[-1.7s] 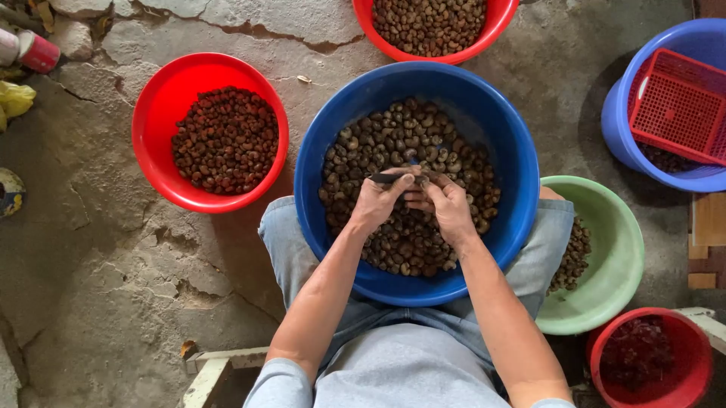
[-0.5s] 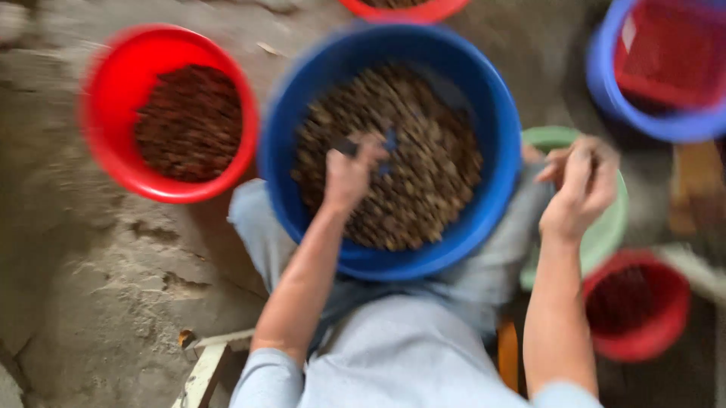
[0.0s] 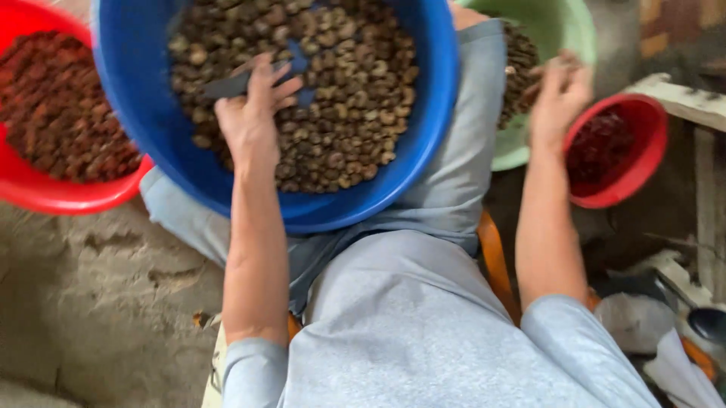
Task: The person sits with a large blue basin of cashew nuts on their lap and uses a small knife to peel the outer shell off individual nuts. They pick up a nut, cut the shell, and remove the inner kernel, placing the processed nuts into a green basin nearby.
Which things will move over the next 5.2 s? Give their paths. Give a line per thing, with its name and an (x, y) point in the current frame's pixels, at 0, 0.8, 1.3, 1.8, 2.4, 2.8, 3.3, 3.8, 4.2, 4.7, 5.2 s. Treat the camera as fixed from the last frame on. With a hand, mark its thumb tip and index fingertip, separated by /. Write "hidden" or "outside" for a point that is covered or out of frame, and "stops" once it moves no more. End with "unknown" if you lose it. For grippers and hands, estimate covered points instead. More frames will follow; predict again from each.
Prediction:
small black-handled knife: (233, 86) (258, 70) (269, 74) (261, 79) (256, 82) (248, 83) (248, 82) (256, 83) (262, 84) (260, 87) (245, 77)
cashew nut: hidden hidden (313, 67) (313, 57) (311, 58) (310, 62) (305, 65) (310, 57) (318, 58) (319, 63) (520, 8)
left hand: (262, 73)/(264, 59) (280, 59)/(287, 51) (290, 63)/(300, 53) (287, 64)/(297, 52) (289, 65)/(292, 54) (274, 64)/(288, 53) (284, 67)/(289, 57) (283, 64)/(295, 49) (288, 65)/(299, 50) (297, 69)/(302, 58) (275, 59)/(276, 52)
right hand: (557, 63)/(562, 53) (342, 98)/(337, 83) (311, 68)/(312, 57) (315, 63)/(319, 57) (313, 65)/(320, 54) (309, 73)/(313, 58) (304, 78)/(310, 62) (311, 61)/(313, 67) (327, 47)/(315, 64) (330, 51)/(313, 61) (522, 16)/outside

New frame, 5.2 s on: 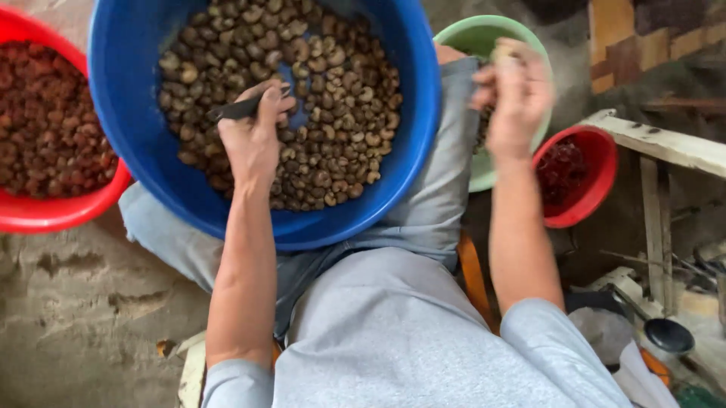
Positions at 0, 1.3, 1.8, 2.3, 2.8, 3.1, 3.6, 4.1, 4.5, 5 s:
small black-handled knife: (244, 108) (257, 105) (257, 103) (251, 107) (260, 97) (250, 99) (255, 101) (273, 97) (277, 100) (281, 95)
cashew nut: hidden (313, 79) (309, 87) (307, 83) (482, 36) (531, 66) hidden hidden hidden hidden
left hand: (275, 92)/(275, 84) (288, 94)/(294, 79) (289, 95)/(292, 79) (283, 98)/(287, 83) (285, 94)/(292, 81) (279, 92)/(280, 76) (281, 85)/(292, 87) (290, 84)/(300, 70) (296, 91)/(306, 75) (305, 93)/(316, 83)
right hand: (505, 59)/(503, 43) (322, 84)/(318, 75) (315, 93)/(312, 83) (315, 92)/(313, 85) (479, 51)/(498, 40) (519, 66)/(527, 56) (339, 98)/(340, 74) (330, 86)/(333, 75) (326, 92)/(325, 72) (336, 96)/(333, 73)

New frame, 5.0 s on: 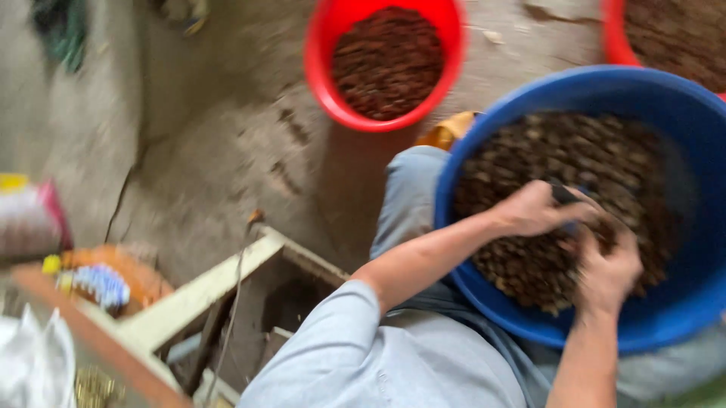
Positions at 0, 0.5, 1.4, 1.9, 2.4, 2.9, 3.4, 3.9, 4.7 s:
small black-handled knife: (565, 196) (564, 194) (559, 196) (553, 189) (528, 176) (524, 172) (517, 171) (522, 176) (509, 168)
cashew nut: (586, 220) (591, 221) (587, 221) (575, 211) (563, 202) (552, 194) (551, 191) (547, 189) (560, 192)
left hand: (588, 214)/(596, 215) (586, 213)/(596, 214) (580, 215)/(595, 216) (580, 205)/(588, 203) (561, 196)/(564, 194) (547, 185)/(554, 183) (538, 178)/(545, 178) (549, 184)/(555, 178) (530, 176)/(539, 175)
right hand: (583, 230)/(598, 217) (583, 228)/(600, 219) (592, 229)/(599, 223) (572, 221)/(592, 214) (550, 214)/(570, 206) (552, 204)/(547, 188) (559, 205)/(551, 188) (550, 204)/(548, 189) (568, 206)/(555, 191)

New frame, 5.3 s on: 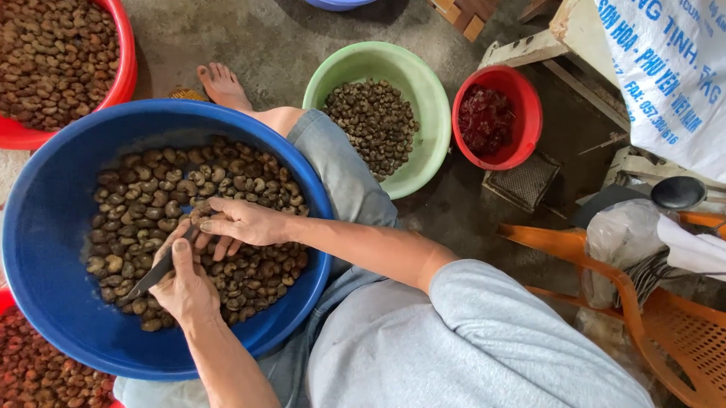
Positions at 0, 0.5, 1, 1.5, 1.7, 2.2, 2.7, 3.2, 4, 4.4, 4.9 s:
small black-handled knife: (160, 269) (156, 272) (157, 269) (158, 266) (159, 264) (158, 264) (165, 261) (150, 262) (148, 262) (150, 259) (154, 253)
cashew nut: hidden hidden hidden hidden hidden hidden hidden hidden (205, 221) (193, 204) (201, 195)
left hand: (178, 242)/(181, 228) (174, 247)/(178, 232) (172, 245)/(177, 231) (172, 244)/(177, 231) (174, 244)/(179, 232) (171, 244)/(178, 233) (179, 241)/(186, 230) (156, 244)/(161, 233) (154, 238)/(163, 225) (162, 237)/(168, 223) (176, 226)/(176, 217)
right hand: (204, 225)/(211, 200) (199, 227)/(206, 202) (200, 227)/(210, 203) (199, 228)/(208, 201) (200, 232)/(210, 202) (278, 129)/(267, 106) (371, 95)/(397, 72) (230, 255)/(221, 256) (212, 235)/(208, 229) (198, 218)/(192, 204) (198, 209)/(198, 208)

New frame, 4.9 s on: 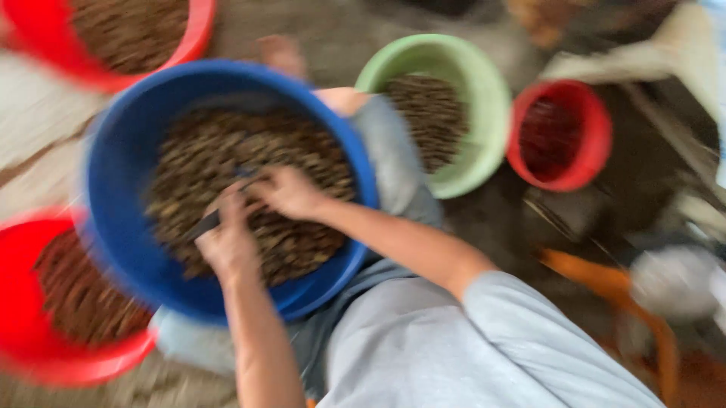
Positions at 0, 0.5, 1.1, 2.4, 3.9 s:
small black-handled knife: (211, 220) (234, 192) (227, 193) (218, 195) (223, 197)
cashew nut: (258, 174) (266, 167) (267, 165) (262, 161) (359, 118)
left hand: (234, 199)/(235, 191) (249, 174)/(251, 163) (240, 174)/(250, 163) (236, 180)/(242, 166) (237, 185)/(242, 173)
right hand: (253, 187)/(252, 186) (268, 169)/(272, 162) (268, 165)/(274, 158) (270, 163)/(267, 155) (357, 130)/(350, 114)

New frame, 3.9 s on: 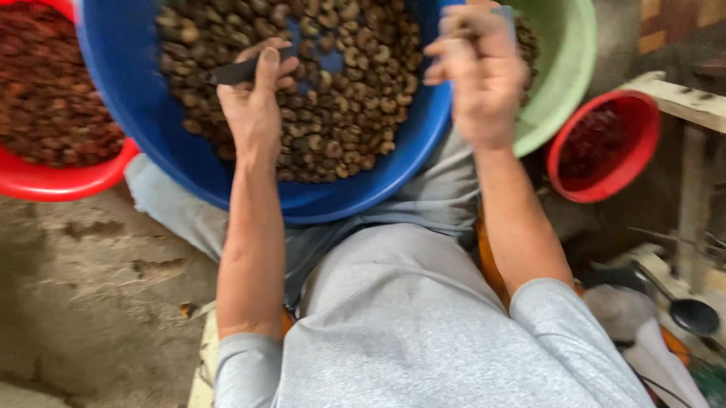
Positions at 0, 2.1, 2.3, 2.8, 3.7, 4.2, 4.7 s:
small black-handled knife: (245, 70) (243, 88) (235, 87) (227, 103) (178, 57) (184, 68) (182, 74)
large blue basin of cashews: (272, 66) (272, 66) (272, 66) (272, 66) (328, 72) (267, 80) (267, 80)
left hand: (269, 61)/(276, 47) (261, 76)/(266, 62) (255, 75)/(260, 62) (256, 86)/(256, 70) (220, 42)/(221, 18) (214, 53)/(214, 34) (215, 56)/(221, 32)
right hand: (451, 43)/(455, 16) (360, 303)/(374, 329) (355, 325)/(373, 345) (491, 384)/(486, 385) (407, 185)/(403, 182) (289, 70)/(263, 41) (291, 48)/(282, 23)

